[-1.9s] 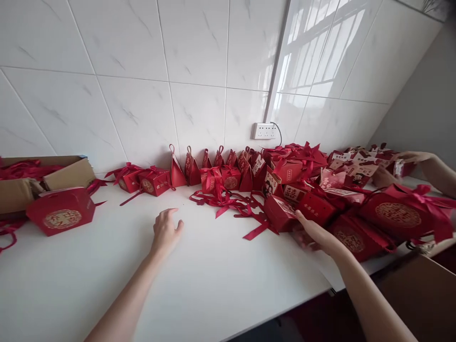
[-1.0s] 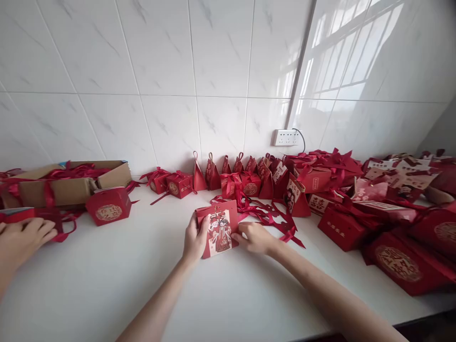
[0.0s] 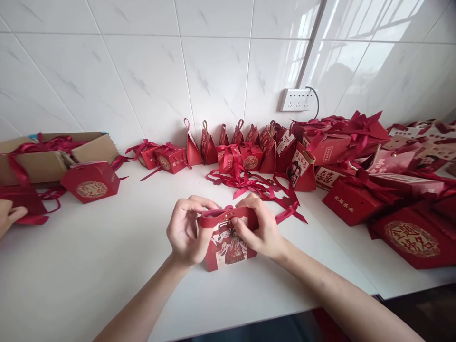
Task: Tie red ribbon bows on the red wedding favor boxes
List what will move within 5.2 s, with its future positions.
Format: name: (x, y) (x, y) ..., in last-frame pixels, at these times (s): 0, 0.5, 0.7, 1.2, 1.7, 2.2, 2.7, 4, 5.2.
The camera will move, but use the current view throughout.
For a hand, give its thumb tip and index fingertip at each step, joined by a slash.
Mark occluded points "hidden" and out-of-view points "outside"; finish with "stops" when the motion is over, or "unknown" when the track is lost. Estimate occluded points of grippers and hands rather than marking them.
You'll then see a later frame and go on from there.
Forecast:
red favor box with cartoon couple print and strap handle: (229, 238) (229, 242) (229, 243) (230, 243) (231, 243) (232, 243) (232, 244) (221, 232) (237, 185)
left hand: (215, 215)/(204, 218) (217, 224)/(220, 217) (224, 220)/(231, 204) (224, 218)/(234, 199) (224, 223)/(228, 194) (222, 219)/(229, 194) (223, 223)/(230, 195) (207, 196)/(192, 176) (214, 199)/(206, 185)
right hand: (235, 219)/(238, 215) (235, 221)/(236, 217) (235, 222)/(237, 216) (236, 217)/(244, 221) (236, 217)/(247, 222) (238, 216)/(250, 225) (248, 218)/(247, 225) (239, 213)/(235, 203) (263, 186)/(257, 181)

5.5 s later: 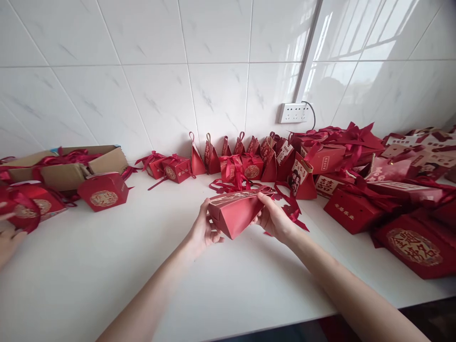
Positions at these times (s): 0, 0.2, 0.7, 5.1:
red favor box with cartoon couple print and strap handle: (235, 211) (238, 209) (247, 212) hidden
left hand: (209, 196)/(222, 215) (211, 197)/(222, 212) (218, 207)/(225, 210) (252, 250)/(253, 249)
right hand: (256, 193)/(256, 209) (261, 193)/(260, 202) (261, 201)/(265, 211) unknown

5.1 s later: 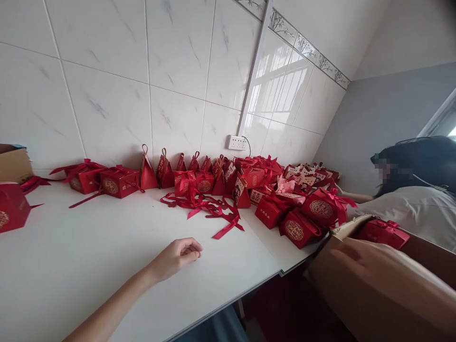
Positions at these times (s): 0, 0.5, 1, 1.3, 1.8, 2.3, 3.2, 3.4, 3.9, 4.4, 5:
red favor box with gold emblem and ribbon bow: (271, 210) (271, 210) (250, 214) (190, 209) (179, 217) (180, 216) (171, 222) (178, 223) (179, 220) stops
left hand: (201, 253)/(201, 255) (197, 251)/(199, 251) (198, 252)/(202, 244) (183, 228)/(180, 208) (169, 218)/(169, 216) (163, 213)/(165, 208) (173, 220)/(158, 208) (180, 224)/(165, 210) (171, 220)/(165, 218) (166, 217)/(161, 228) (163, 215)/(159, 225)

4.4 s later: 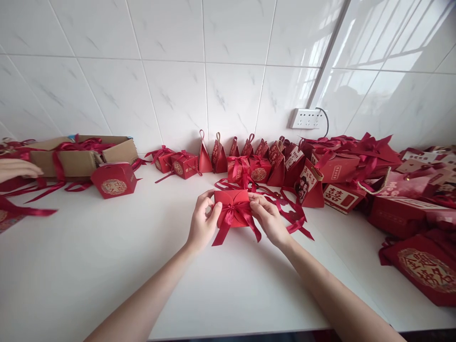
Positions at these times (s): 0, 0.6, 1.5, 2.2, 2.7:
left hand: (219, 203)/(215, 213) (217, 201)/(213, 209) (232, 216)/(229, 219) (200, 195)/(206, 204) (199, 200)/(206, 206)

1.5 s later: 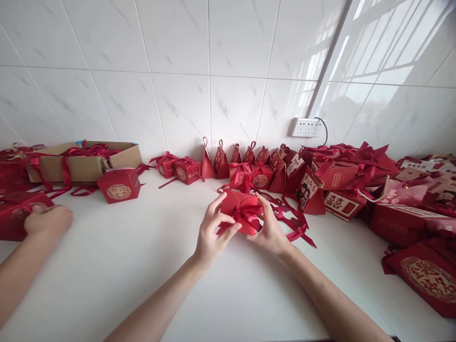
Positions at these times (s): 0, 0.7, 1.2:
left hand: (236, 222)/(233, 225) (204, 201)/(210, 210) (204, 206)/(210, 211)

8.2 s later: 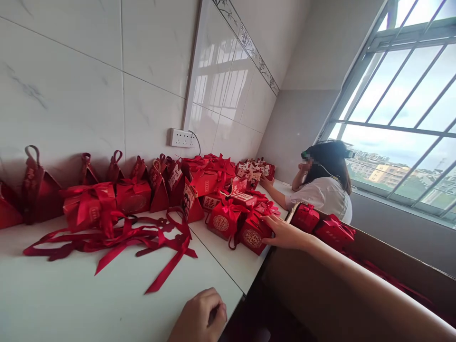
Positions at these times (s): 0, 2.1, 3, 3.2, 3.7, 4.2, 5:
red favor box with gold emblem and ribbon bow: (225, 220) (225, 220) (225, 220) (225, 220) (225, 220) (219, 216) (83, 259)
red favor box with cream double-happiness label: hidden (246, 182) (211, 174) (216, 180) (212, 181) (209, 184) (209, 184)
right hand: (262, 240)/(258, 219) (251, 180)/(258, 170) (214, 175)/(225, 162) (221, 183)/(228, 170) (218, 192)/(224, 177) (221, 219)/(215, 202) (88, 273)/(119, 208)

